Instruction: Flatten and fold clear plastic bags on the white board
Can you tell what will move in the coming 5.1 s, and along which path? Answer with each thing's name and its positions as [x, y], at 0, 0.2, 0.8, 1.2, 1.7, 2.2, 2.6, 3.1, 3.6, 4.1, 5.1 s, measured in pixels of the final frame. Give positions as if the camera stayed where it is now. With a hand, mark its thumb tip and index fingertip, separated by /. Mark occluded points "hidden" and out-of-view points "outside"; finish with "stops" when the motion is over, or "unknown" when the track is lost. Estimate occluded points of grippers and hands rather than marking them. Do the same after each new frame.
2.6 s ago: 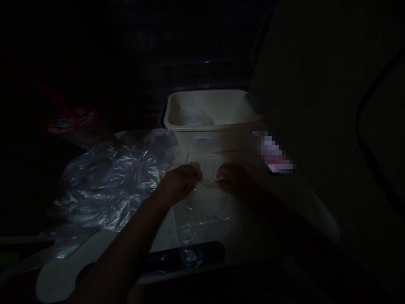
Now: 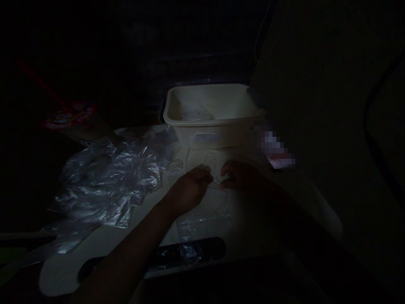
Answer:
clear plastic bag: [204, 204] [203, 204] [202, 203] [199, 206] [201, 215] [200, 217] [202, 210] [200, 211] [201, 209] [199, 211] [199, 206]
left hand: [208, 187]/[216, 181] [206, 186]/[215, 180] [184, 172]/[195, 166] [187, 267]/[193, 233] [183, 272]/[197, 256] [184, 273]/[197, 257] [181, 232]/[189, 232] [171, 259]/[165, 221] [178, 237]/[181, 227] [180, 236]/[181, 244] [174, 214]/[166, 196]
right hand: [220, 188]/[223, 178] [223, 193]/[223, 180] [223, 172]/[223, 174] [225, 179]/[208, 177] [232, 204]/[217, 191] [240, 226]/[222, 201] [237, 234]/[225, 210] [234, 218]/[227, 222] [232, 214]/[227, 218] [229, 213]/[223, 212] [225, 203]/[221, 186]

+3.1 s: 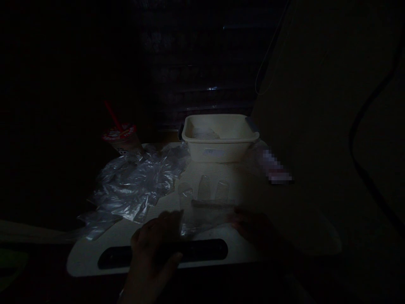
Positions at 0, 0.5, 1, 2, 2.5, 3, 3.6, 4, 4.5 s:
left hand: [181, 247]/[177, 216] [187, 232]/[189, 225] [189, 230]/[189, 238] [184, 212]/[177, 197] [199, 217]/[200, 197] [186, 216]/[187, 205] [187, 220]/[188, 209] [185, 219]/[185, 209] [188, 223]/[179, 202]
right hand: [235, 221]/[230, 225] [234, 218]/[229, 222] [231, 217]/[226, 216] [228, 208]/[225, 193] stops

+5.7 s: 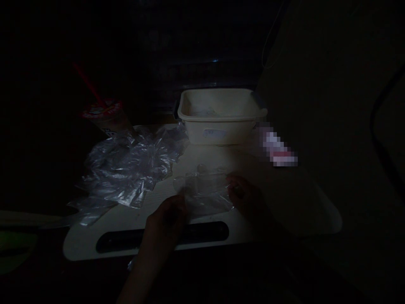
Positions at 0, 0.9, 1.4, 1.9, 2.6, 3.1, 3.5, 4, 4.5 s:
left hand: [187, 211]/[184, 199] [193, 202]/[185, 188] [186, 199]/[187, 189] [203, 211]/[193, 187] [198, 212]/[193, 186] [203, 212]/[191, 186] stops
right hand: [230, 190]/[225, 180] [231, 191]/[225, 181] [230, 191]/[225, 181] [232, 192]/[226, 181] [191, 215]/[187, 188] [201, 218]/[199, 190] [215, 206]/[215, 181] [204, 203]/[201, 179] [210, 198]/[208, 175]

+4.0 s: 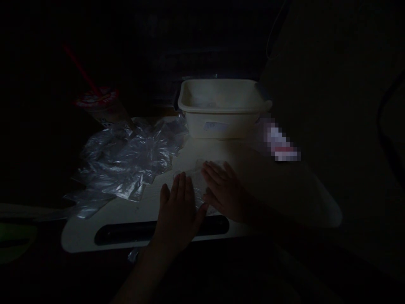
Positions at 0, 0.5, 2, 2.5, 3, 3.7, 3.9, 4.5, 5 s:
clear plastic bag: [201, 187] [203, 187] [208, 185] [208, 181] [207, 182] [216, 152] [215, 155] [213, 160] [214, 158]
left hand: [207, 206]/[191, 180] [207, 206]/[190, 180] [206, 207]/[189, 180] [214, 211]/[225, 194] [211, 210]/[230, 199] [198, 146]/[198, 147] [199, 142]/[201, 145] [207, 159]/[208, 158] [202, 152]/[202, 159]
right hand: [204, 197]/[201, 174] [210, 192]/[209, 169] [237, 160]/[229, 150] [245, 153]/[232, 146] [242, 154]/[230, 146] [238, 134]/[225, 148] [229, 147]/[226, 148] [230, 148]/[230, 154] [232, 149]/[232, 154]

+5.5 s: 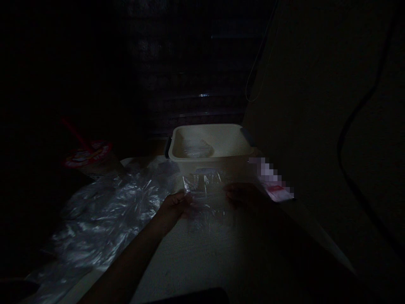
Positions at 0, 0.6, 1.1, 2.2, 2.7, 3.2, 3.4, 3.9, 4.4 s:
clear plastic bag: [208, 201] [208, 205] [208, 210] [201, 212] [203, 208] [207, 207] stops
left hand: [195, 198]/[196, 203] [194, 202]/[197, 199] [187, 202]/[192, 205] [201, 216]/[199, 197] [203, 215]/[199, 196] [205, 215]/[200, 195] unknown
right hand: [227, 194]/[225, 192] [228, 194]/[225, 193] [231, 194]/[228, 195] [198, 228]/[197, 200] [202, 224]/[202, 199] [211, 210]/[216, 190] [214, 207]/[221, 187] [217, 204]/[227, 186] [219, 201]/[216, 192]

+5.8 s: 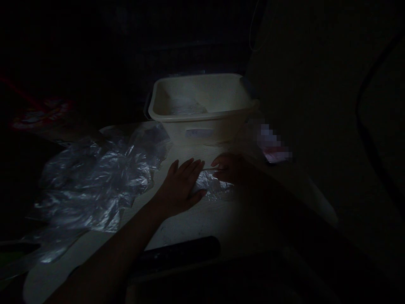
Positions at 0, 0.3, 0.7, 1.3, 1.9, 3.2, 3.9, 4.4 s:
clear plastic bag: [210, 182] [209, 182] [203, 175] [202, 176] [203, 176] [210, 189] [206, 194] [202, 195]
left hand: [205, 192]/[204, 165] [206, 192]/[203, 166] [200, 186]/[195, 163] [205, 186]/[193, 163] [205, 187]/[194, 163] [209, 198]/[206, 167] [200, 179]/[204, 171] [199, 183]/[200, 185]
right hand: [216, 174]/[212, 169] [214, 170]/[211, 161] [192, 189]/[190, 165] [204, 177]/[209, 156] [210, 171]/[220, 151] [212, 174]/[217, 175] [210, 181]/[204, 176] [211, 177]/[204, 170]

